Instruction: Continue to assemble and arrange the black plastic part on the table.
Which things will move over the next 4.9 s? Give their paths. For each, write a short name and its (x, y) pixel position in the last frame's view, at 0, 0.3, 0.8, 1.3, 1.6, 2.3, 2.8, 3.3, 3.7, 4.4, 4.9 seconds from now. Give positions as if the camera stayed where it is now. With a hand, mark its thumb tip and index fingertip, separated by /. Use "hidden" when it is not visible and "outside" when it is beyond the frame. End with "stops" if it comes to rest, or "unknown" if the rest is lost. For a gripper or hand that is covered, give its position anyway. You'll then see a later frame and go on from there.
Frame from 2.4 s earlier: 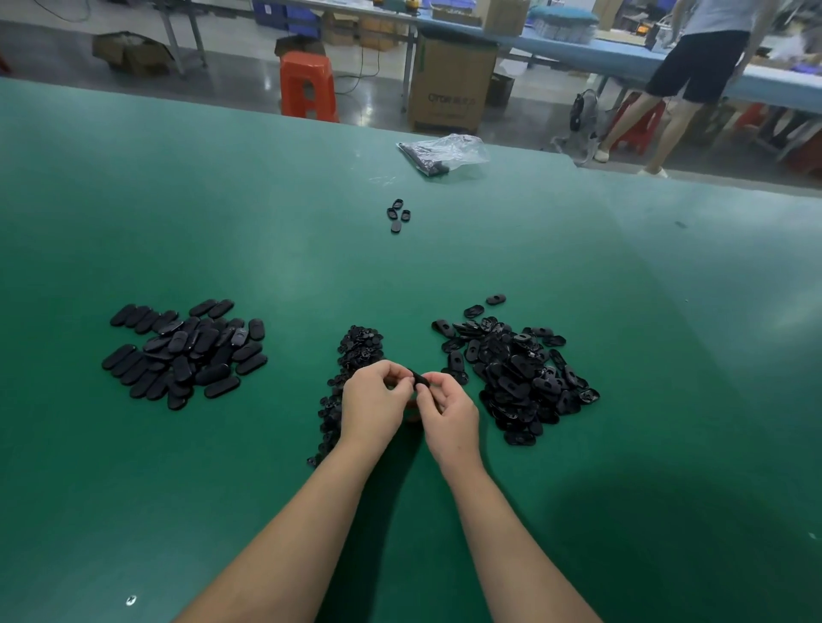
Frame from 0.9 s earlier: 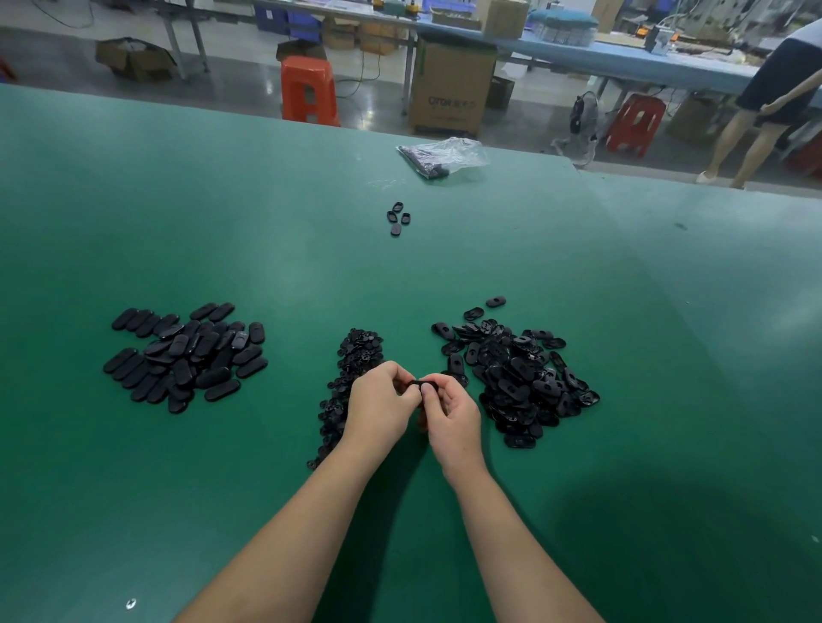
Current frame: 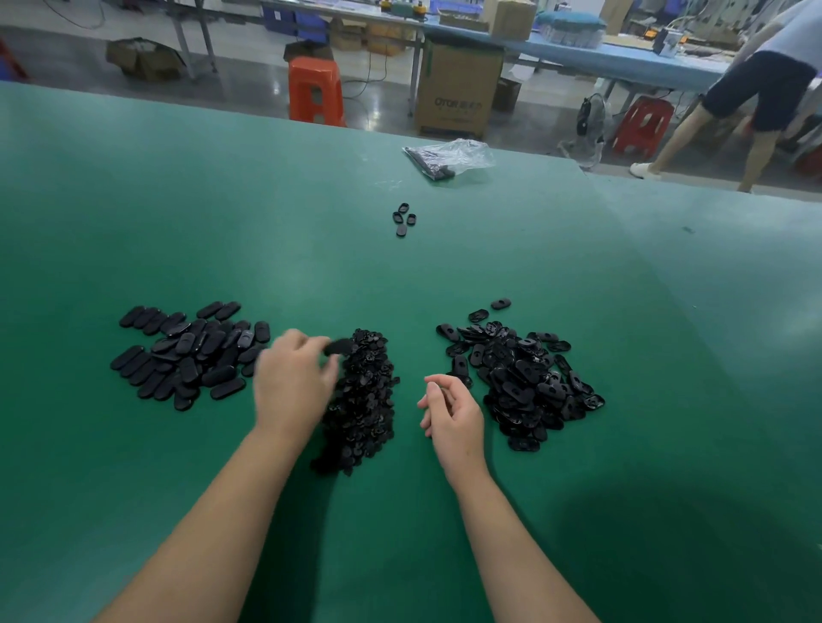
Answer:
black oval plastic shell: (339, 347) (234, 342) (229, 348) stops
black oval plastic shell: hidden hidden hidden hidden (452, 379) (454, 381) (427, 384) stops
small black plastic insert: hidden hidden hidden hidden hidden hidden hidden (324, 380) (325, 378) (400, 372) hidden
left hand: (334, 356)/(325, 342) (225, 350)/(213, 342) (323, 375)/(327, 371) (321, 386)/(335, 386) (325, 382)/(326, 388) (322, 382)/(321, 386) (319, 381)/(319, 384) (297, 380)/(302, 373) (320, 380)/(319, 375) (391, 373)/(396, 371) (410, 380)/(415, 381)
right hand: (431, 386)/(423, 383) (427, 388)/(417, 391) (427, 388)/(417, 391) (424, 394)/(415, 390) (463, 377)/(467, 360) (465, 383)/(466, 371) (440, 378)/(430, 377) (425, 389)/(424, 387) (427, 390)/(421, 378) (428, 389)/(422, 383) (425, 389)/(421, 386)

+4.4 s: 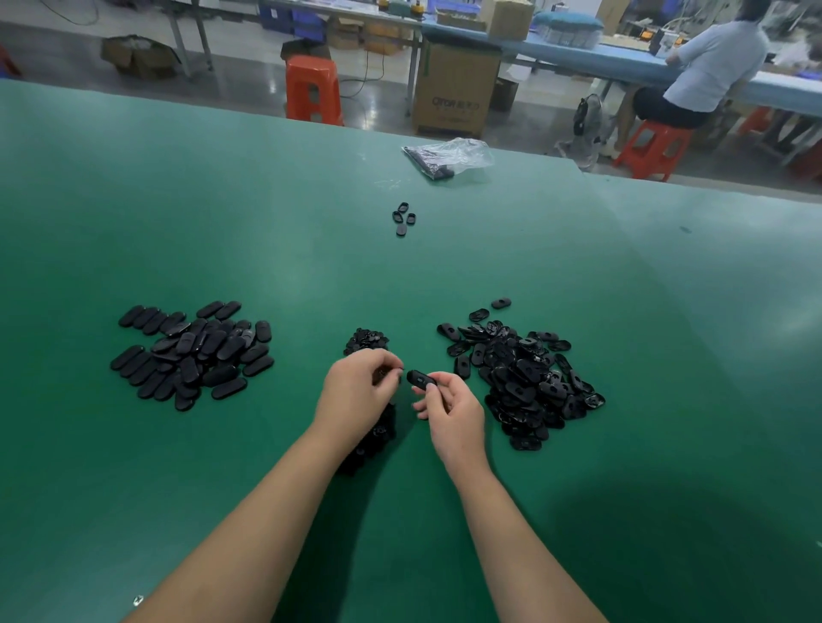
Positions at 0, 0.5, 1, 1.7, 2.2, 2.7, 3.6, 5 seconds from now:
left hand: (393, 372)/(398, 370) (412, 379)/(417, 381) (413, 374)/(416, 378) (421, 379)/(428, 374) (416, 373)/(419, 366) (419, 377)/(421, 377) (421, 382)/(432, 364) (332, 393)/(332, 375)

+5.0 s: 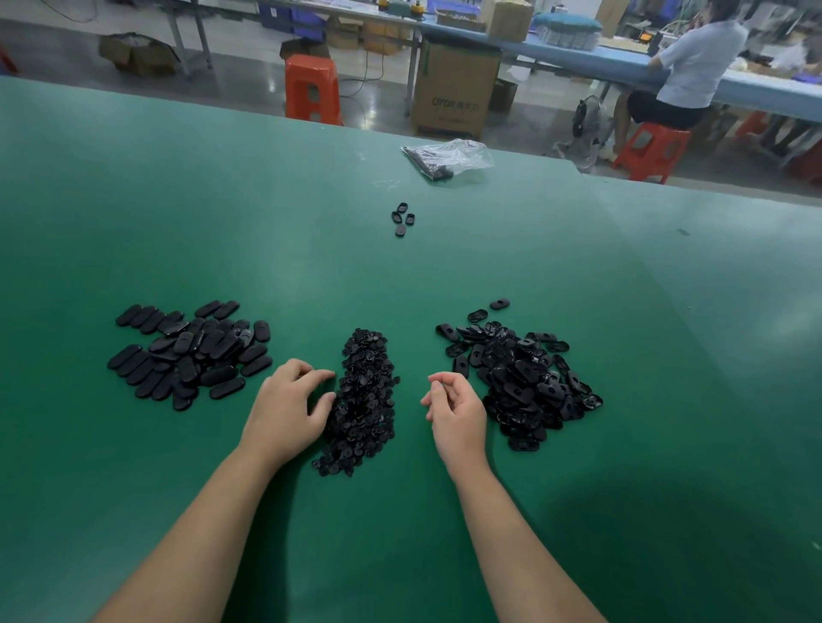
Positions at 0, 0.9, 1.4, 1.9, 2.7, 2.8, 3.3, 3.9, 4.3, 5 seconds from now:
black oval plastic shell: (461, 365) (453, 374) (448, 387) (445, 373) (413, 385) (411, 385) (424, 384) (413, 391) stops
left hand: (330, 393)/(330, 375) (328, 384)/(323, 379) (329, 385)/(324, 380) (328, 386)/(324, 385) (326, 385)/(324, 386) (326, 385)/(324, 386) (324, 384)/(317, 388) (306, 380)/(316, 379) (316, 389)/(321, 388) (305, 380)/(308, 378)
right hand: (435, 386)/(428, 383) (456, 382)/(456, 384) (449, 389)/(458, 377) (444, 377)/(450, 375) (415, 390)/(414, 382) (415, 388)/(413, 382) (423, 390)/(423, 388) (419, 395)/(415, 384) (428, 391)/(419, 392) (419, 401)/(413, 395)

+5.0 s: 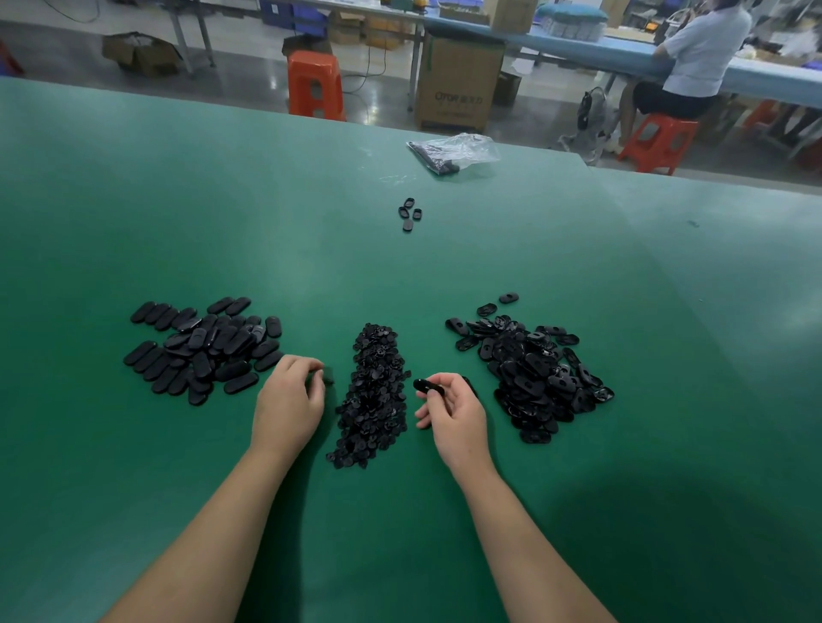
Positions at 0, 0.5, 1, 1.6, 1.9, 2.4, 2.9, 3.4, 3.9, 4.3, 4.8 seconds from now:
left hand: (318, 375)/(320, 373) (332, 380)/(329, 384) (389, 367)/(393, 369) (410, 377)/(412, 383) (414, 374)/(416, 379) (413, 366)/(413, 371) (417, 369)/(416, 371) (417, 385)/(421, 384) (420, 378)/(425, 368) (420, 381)/(424, 382) (424, 382)/(429, 383)

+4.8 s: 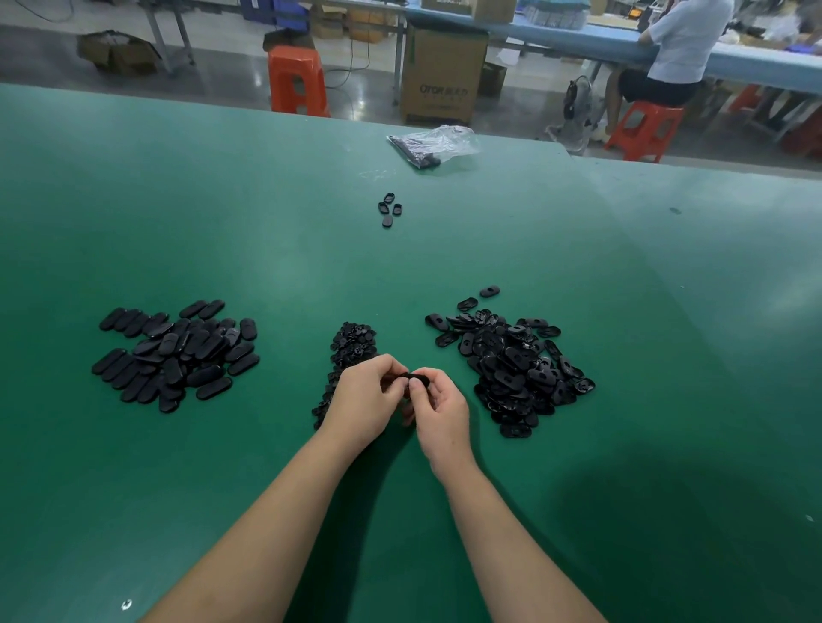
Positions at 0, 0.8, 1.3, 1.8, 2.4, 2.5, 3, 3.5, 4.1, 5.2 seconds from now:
black oval plastic shell: (415, 378) (218, 330) (186, 349) stops
black oval plastic shell: (448, 382) (448, 382) (448, 382) (448, 382) (448, 382) (445, 384) (425, 371) (406, 385) stops
small black plastic insert: hidden hidden hidden hidden hidden hidden hidden (315, 364) (308, 362) (331, 354)
left hand: (401, 380)/(407, 381) (216, 341)/(200, 332) (294, 354)/(296, 355) (329, 371)/(331, 368) (316, 365)/(319, 369) (316, 365)/(319, 368) (309, 367)/(313, 369) (308, 367)/(314, 361) (303, 367)/(313, 356) (325, 358)/(332, 349)
right hand: (412, 382)/(406, 381) (411, 380)/(402, 378) (409, 380)/(399, 384) (402, 388)/(393, 389) (441, 382)/(457, 362) (439, 387)/(449, 374) (428, 375)/(421, 371) (413, 389)/(403, 384) (408, 393)/(404, 370) (417, 387)/(404, 386)

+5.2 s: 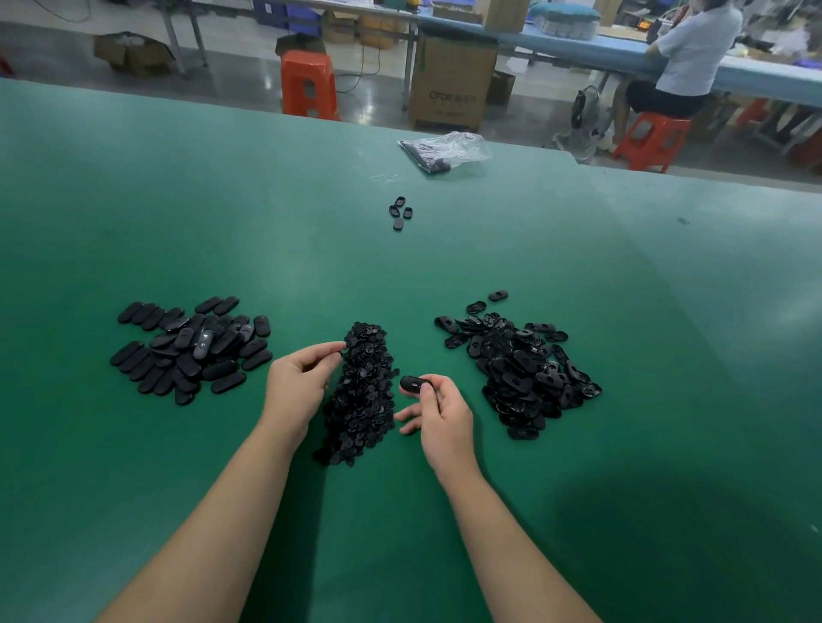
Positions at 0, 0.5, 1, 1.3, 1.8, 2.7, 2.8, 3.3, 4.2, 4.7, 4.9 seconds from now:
black oval plastic shell: (415, 384) (419, 383) (424, 380) (425, 381) (427, 376) (424, 381) (424, 381) (427, 382) (432, 382) (421, 382) (416, 383)
small black plastic insert: (343, 352) (405, 379) hidden hidden hidden hidden hidden hidden hidden hidden hidden
left hand: (337, 356)/(345, 347) (401, 377)/(405, 380) (410, 379)/(415, 381) (409, 379)/(416, 383) (414, 373)/(415, 379) (414, 383)/(419, 373) (414, 383)/(419, 378) (412, 381)/(414, 382) (417, 380)/(424, 378) (415, 373)/(413, 386) (404, 379)/(401, 387)

